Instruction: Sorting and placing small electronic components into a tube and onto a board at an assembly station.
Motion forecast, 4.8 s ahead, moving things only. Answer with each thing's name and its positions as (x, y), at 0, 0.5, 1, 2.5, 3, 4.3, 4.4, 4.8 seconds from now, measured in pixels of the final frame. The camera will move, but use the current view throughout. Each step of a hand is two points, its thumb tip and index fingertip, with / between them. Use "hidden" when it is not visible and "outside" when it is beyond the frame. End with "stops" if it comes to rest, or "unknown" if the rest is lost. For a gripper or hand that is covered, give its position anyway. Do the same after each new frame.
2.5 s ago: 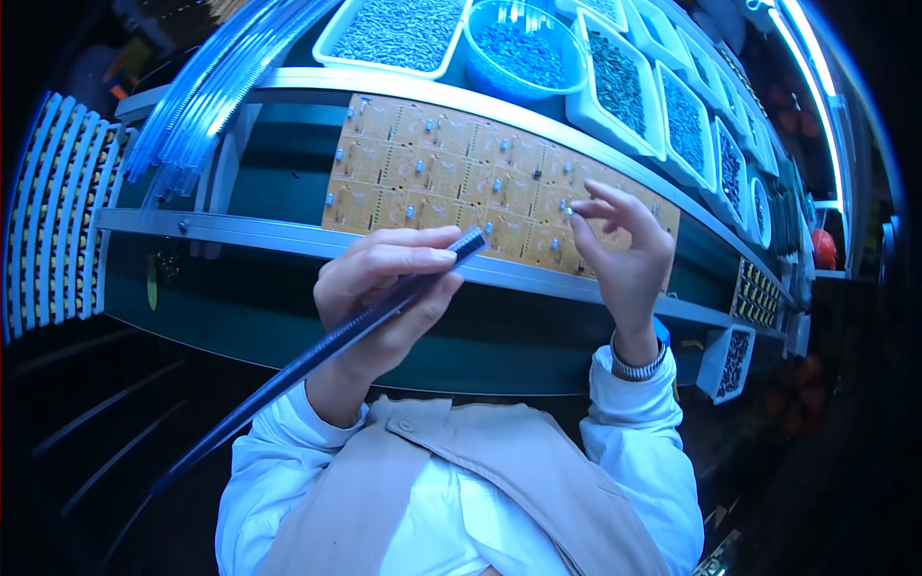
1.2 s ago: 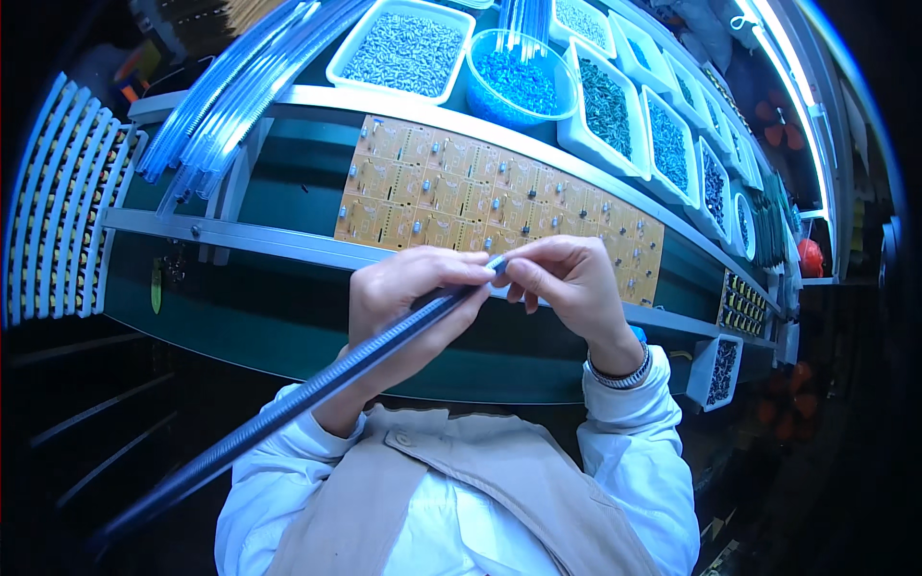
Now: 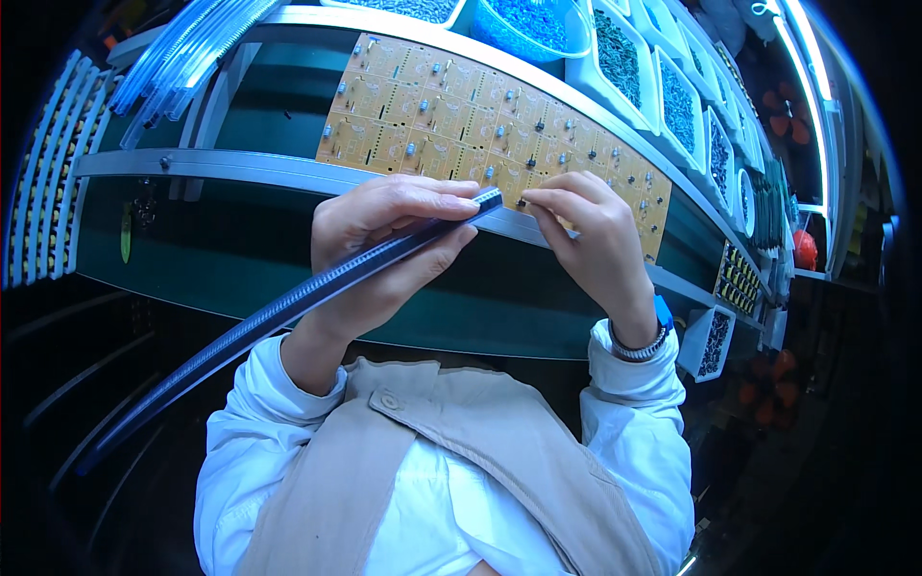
long tube filled with dark components: (277, 314) (253, 316) (237, 307) (230, 307) (237, 315) (222, 320) (224, 328) (212, 325)
left hand: (467, 234)/(469, 206) (450, 243)/(455, 227) (415, 190)/(410, 166) (416, 186)/(409, 159) (441, 239)/(445, 223) (408, 203)/(402, 177) (413, 207)/(407, 179) (402, 222)/(401, 197)
right hand: (532, 211)/(529, 200) (489, 212)/(481, 211) (504, 103)/(501, 93) (486, 146)/(481, 128) (476, 213)/(467, 211) (480, 183)/(478, 171) (471, 184)/(467, 178) (438, 181)/(440, 175)

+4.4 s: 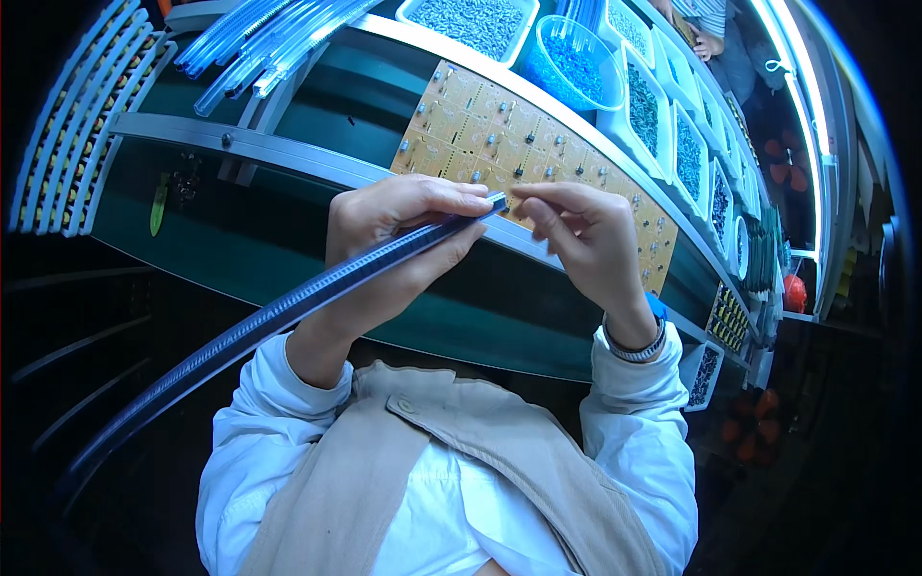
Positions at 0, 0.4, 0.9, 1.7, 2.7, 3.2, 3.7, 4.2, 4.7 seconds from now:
long tube filled with dark components: (277, 315) (261, 311) (250, 311) (249, 304) (239, 325) (251, 308) (244, 301) (237, 305) hidden
left hand: (480, 227)/(482, 201) (469, 239)/(474, 216) (431, 203)/(428, 180) (446, 212)/(446, 188) (421, 191)/(418, 167) (435, 228)/(434, 207) (394, 201)/(382, 177) (389, 200)/(376, 175) unknown
right hand: (521, 213)/(517, 207) (500, 207)/(499, 201) (490, 111)/(491, 99) (478, 175)/(467, 190) (465, 177)/(461, 166) (470, 199)/(469, 185) (462, 187)/(464, 181) (460, 187)/(465, 182) (462, 184)/(471, 183)

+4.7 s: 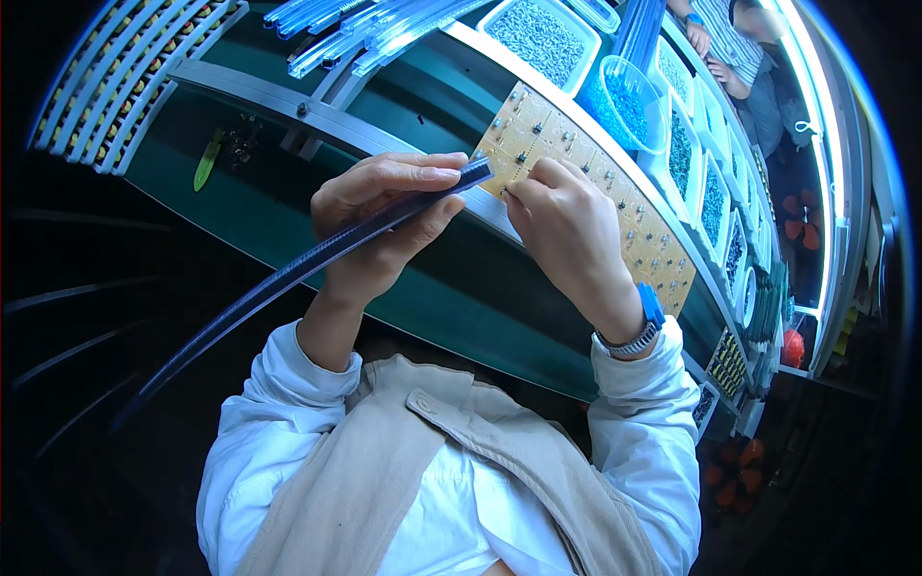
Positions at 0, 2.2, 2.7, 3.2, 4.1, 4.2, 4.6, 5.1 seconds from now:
long clear tube of black chips: hidden hidden hidden outside (313, 307) (304, 304) (296, 320) (326, 309)

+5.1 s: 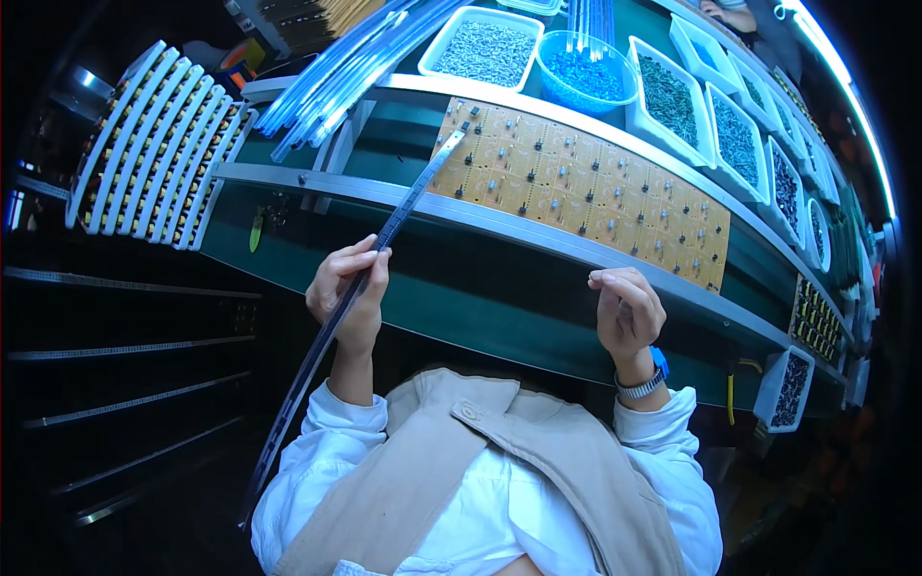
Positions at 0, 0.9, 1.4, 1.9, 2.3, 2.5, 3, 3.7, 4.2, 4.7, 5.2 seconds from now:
long clear tube of black chips: (339, 317) (367, 312) (356, 331) (404, 313) (408, 316) (419, 310) (425, 305) (450, 304) (453, 325) (453, 323) (508, 301)
left hand: (385, 250)/(372, 249) (432, 242)/(416, 243) (435, 254)/(421, 255) (487, 245)/(472, 243) (499, 249)/(486, 247) (488, 261)/(476, 259) (485, 266)/(474, 263) (544, 250)/(536, 243) (547, 268)/(540, 262) (533, 276)/(525, 272) (613, 250)/(611, 242)

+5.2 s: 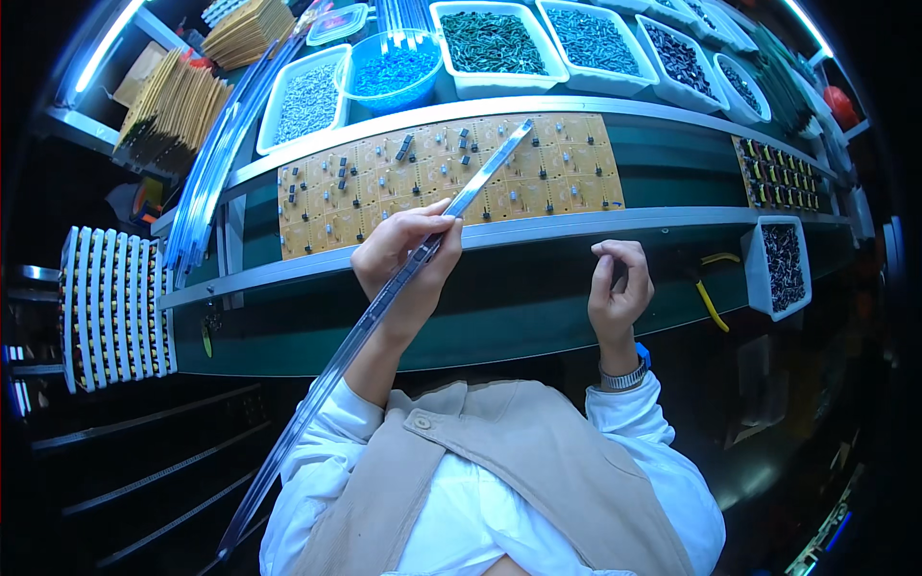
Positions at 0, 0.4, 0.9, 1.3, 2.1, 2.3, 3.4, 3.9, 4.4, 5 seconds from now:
long clear tube of black chips: (367, 325) (379, 330) (382, 323) (382, 325) (416, 317) (415, 338) (452, 337) (287, 78) hidden hidden
left hand: (457, 229)/(447, 223) (448, 255)/(437, 251) (443, 259)/(436, 256) (444, 260)/(436, 257) (517, 218)/(510, 210) (518, 243)/(508, 235) (530, 379)/(528, 290) (233, 459)/(169, 394) unknown

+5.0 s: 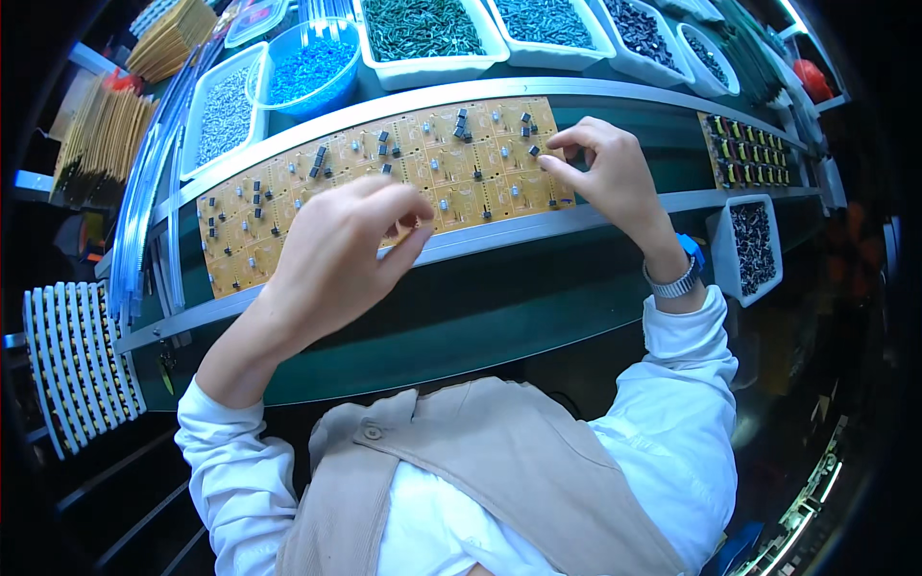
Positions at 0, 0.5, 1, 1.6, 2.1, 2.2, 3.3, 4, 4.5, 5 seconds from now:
small black chip: (534, 150) (540, 190) (535, 194) stops
small black chip: (526, 131) (526, 131) (526, 131) (526, 131) (520, 137) (522, 143) (526, 159) (526, 159) hidden hidden
small black chip: hidden hidden hidden (459, 116) (459, 119) (458, 120) (454, 132) (456, 166) stops
left hand: (419, 235)/(422, 222) (453, 131)/(451, 127) (445, 132)/(446, 125) (461, 215)/(453, 206) (450, 122)/(451, 110) (452, 120)/(455, 110) (446, 133)/(445, 122) (449, 173)/(447, 155) (199, 226)/(178, 204) (140, 258)/(131, 241)
right hand: (550, 155)/(555, 150) (547, 197)/(551, 185) (541, 204)/(548, 192) (546, 191)/(550, 168) (524, 142)/(534, 131) (526, 145)/(537, 135) (522, 124)/(528, 114) (505, 120)/(506, 105) (464, 118)/(467, 108) (468, 130)/(467, 118)

